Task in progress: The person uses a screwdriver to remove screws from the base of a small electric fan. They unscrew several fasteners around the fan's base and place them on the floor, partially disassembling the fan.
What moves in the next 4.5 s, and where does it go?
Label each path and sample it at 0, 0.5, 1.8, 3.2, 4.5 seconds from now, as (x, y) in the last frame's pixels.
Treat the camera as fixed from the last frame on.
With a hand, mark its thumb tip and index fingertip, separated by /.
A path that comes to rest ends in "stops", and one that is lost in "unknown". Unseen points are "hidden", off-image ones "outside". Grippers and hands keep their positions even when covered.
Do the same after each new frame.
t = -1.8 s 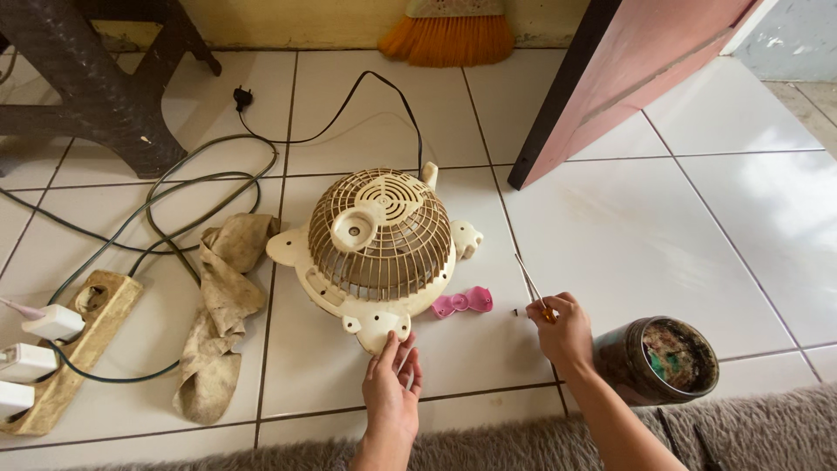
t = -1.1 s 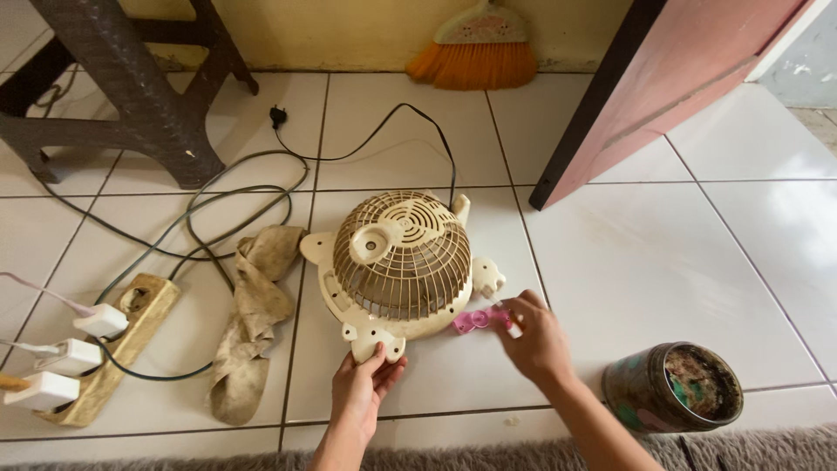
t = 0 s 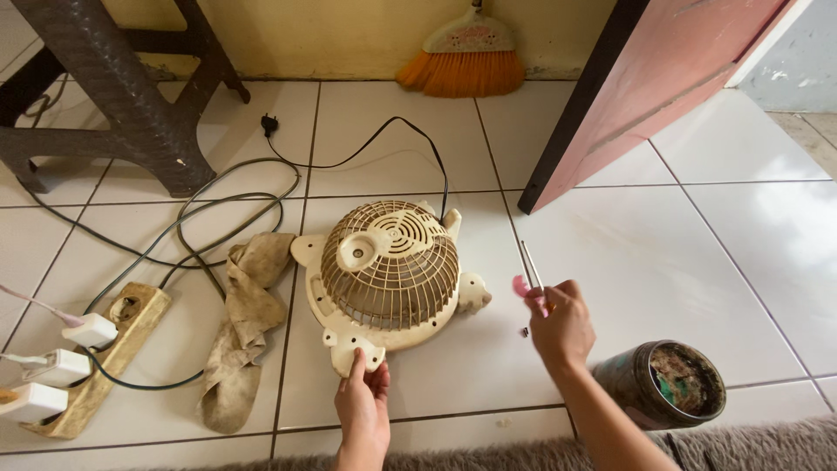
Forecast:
orange-handled screwdriver: (541, 288) (536, 275) (462, 331) (397, 314) (401, 315)
pink plastic bow: (524, 288) hidden (550, 303) stops
left hand: (357, 352)/(368, 352) (373, 349)/(380, 347) (337, 334)/(334, 330) (347, 346)/(352, 347) (389, 336)/(404, 343)
right hand: (529, 299)/(530, 300) (528, 285)/(530, 276) (465, 332)/(458, 324) (416, 324)/(402, 314) (391, 287)/(411, 291)

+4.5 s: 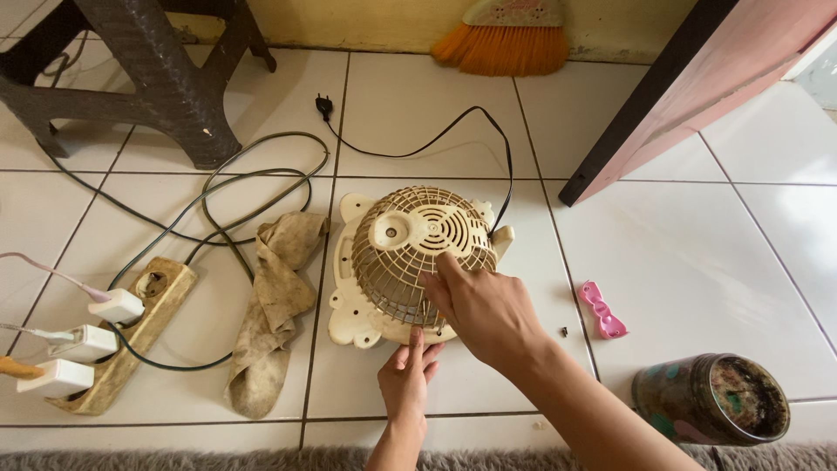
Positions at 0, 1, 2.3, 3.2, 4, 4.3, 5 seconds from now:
right hand: (432, 285)/(450, 290) (445, 315)/(441, 301) (448, 304)/(431, 284) (452, 321)/(447, 288) (447, 309)/(411, 304) (450, 308)/(454, 293) (455, 314)/(438, 280)

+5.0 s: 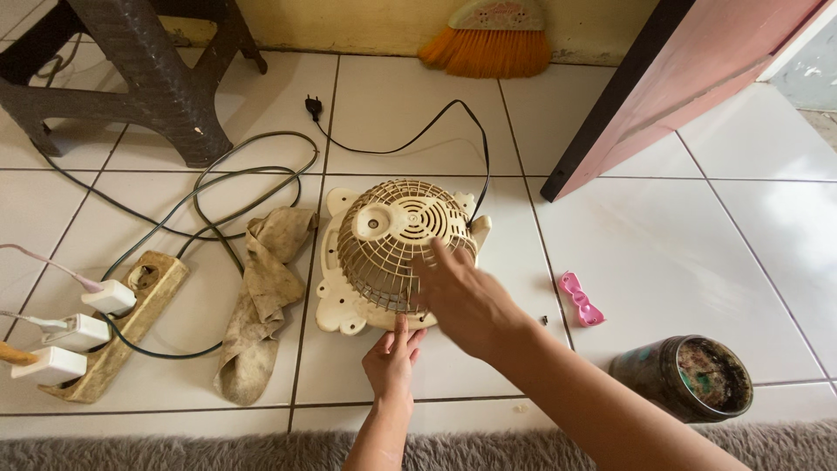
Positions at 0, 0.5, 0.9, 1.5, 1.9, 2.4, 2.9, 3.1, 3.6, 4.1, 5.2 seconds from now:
small cream electric fan: (403, 253) (402, 251) (402, 253) (402, 250) (403, 251) (401, 271) (402, 269) (400, 267) (390, 257) (396, 259) (397, 260)
orange-handled screwdriver: (428, 309) (440, 300) (430, 298) (462, 246) (490, 251) (485, 294) (500, 283) (497, 284) (510, 287) (482, 308) (438, 313)
left hand: (403, 317)/(408, 335) (402, 318)/(410, 333) (402, 319)/(410, 331) (400, 317)/(413, 326) (399, 317)/(413, 327) (391, 339)/(400, 346) (389, 338)/(401, 349) (394, 339)/(405, 352) (359, 329)/(389, 336) (432, 338)/(414, 334) (431, 341)/(411, 334)
right hand: (437, 299)/(421, 267) (441, 301)/(438, 293) (424, 298)/(416, 290) (469, 219)/(475, 224) (508, 212)/(512, 224) (504, 266)/(503, 271) (516, 263)/(518, 264) (510, 267)/(513, 266) (532, 273)/(530, 271) (508, 297)/(502, 294) (438, 315)/(435, 309)

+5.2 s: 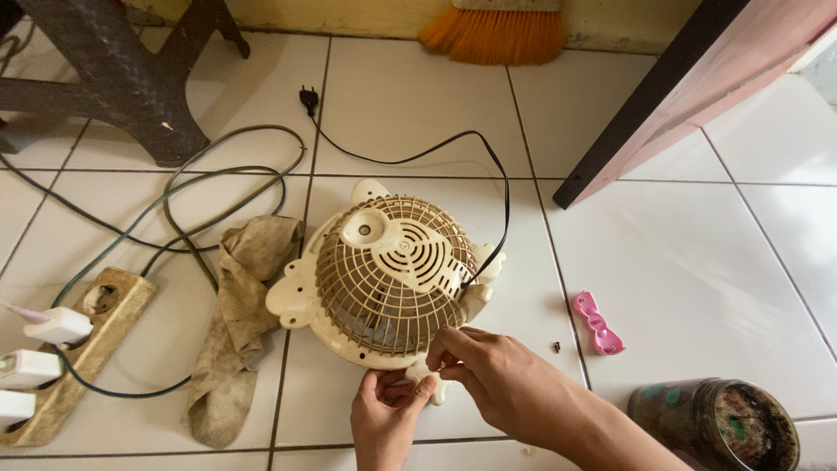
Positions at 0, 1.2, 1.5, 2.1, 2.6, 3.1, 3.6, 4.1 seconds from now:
small cream electric fan: (392, 280) (385, 296) stops
orange-handled screwdriver: (441, 365) (421, 398) (428, 390) (430, 397) (428, 405) (425, 406) (418, 414) (418, 412)
left hand: (431, 378)/(409, 366) (427, 410)/(405, 392) (415, 410)/(412, 398) (417, 416)/(406, 397) stops
right hand: (442, 369)/(438, 359) (422, 392)/(402, 369) (412, 376)/(420, 350) (413, 401)/(423, 392) (453, 378)/(436, 373) (450, 384)/(429, 379) (448, 396)/(450, 392) (451, 406)/(447, 400)

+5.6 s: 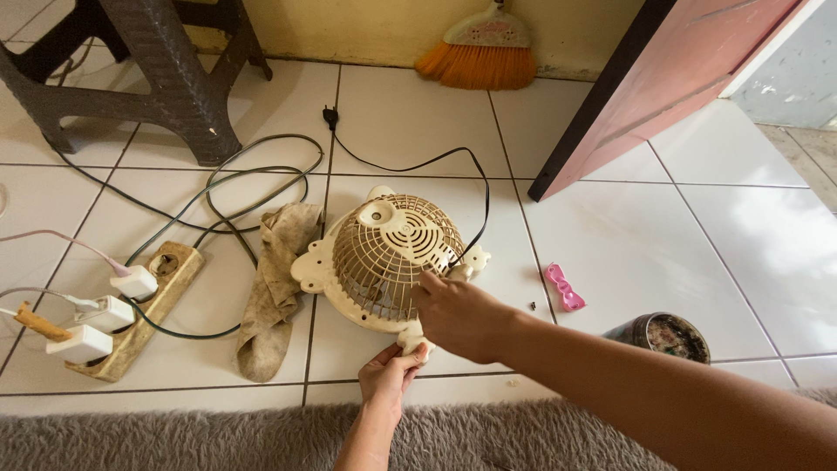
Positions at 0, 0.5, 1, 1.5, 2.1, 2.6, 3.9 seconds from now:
orange-handled screwdriver: hidden (426, 328) (433, 322) (429, 330) (430, 318) (432, 311) (433, 322)
right hand: (455, 329)/(459, 316) (447, 318)/(444, 313) (450, 309)/(428, 301) (453, 318)/(448, 316) (426, 295)/(419, 289) (433, 268)/(420, 295) (452, 314)/(430, 298)

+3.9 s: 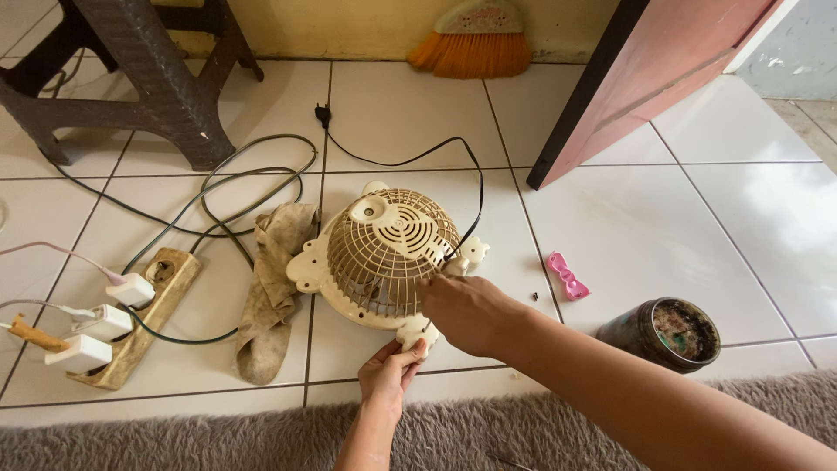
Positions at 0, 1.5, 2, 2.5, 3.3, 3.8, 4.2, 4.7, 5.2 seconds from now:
orange-handled screwdriver: (429, 322) (428, 321) (427, 313) (428, 314) (429, 312) (431, 314) (423, 312) (426, 322) (424, 305)
right hand: (448, 313)/(424, 296) (423, 295)/(417, 286) (422, 303)/(437, 296) (421, 302)/(421, 286) (426, 301)/(407, 276) (439, 294)/(421, 281) (424, 304)/(411, 280) (417, 301)/(412, 286) (433, 299)/(426, 288)

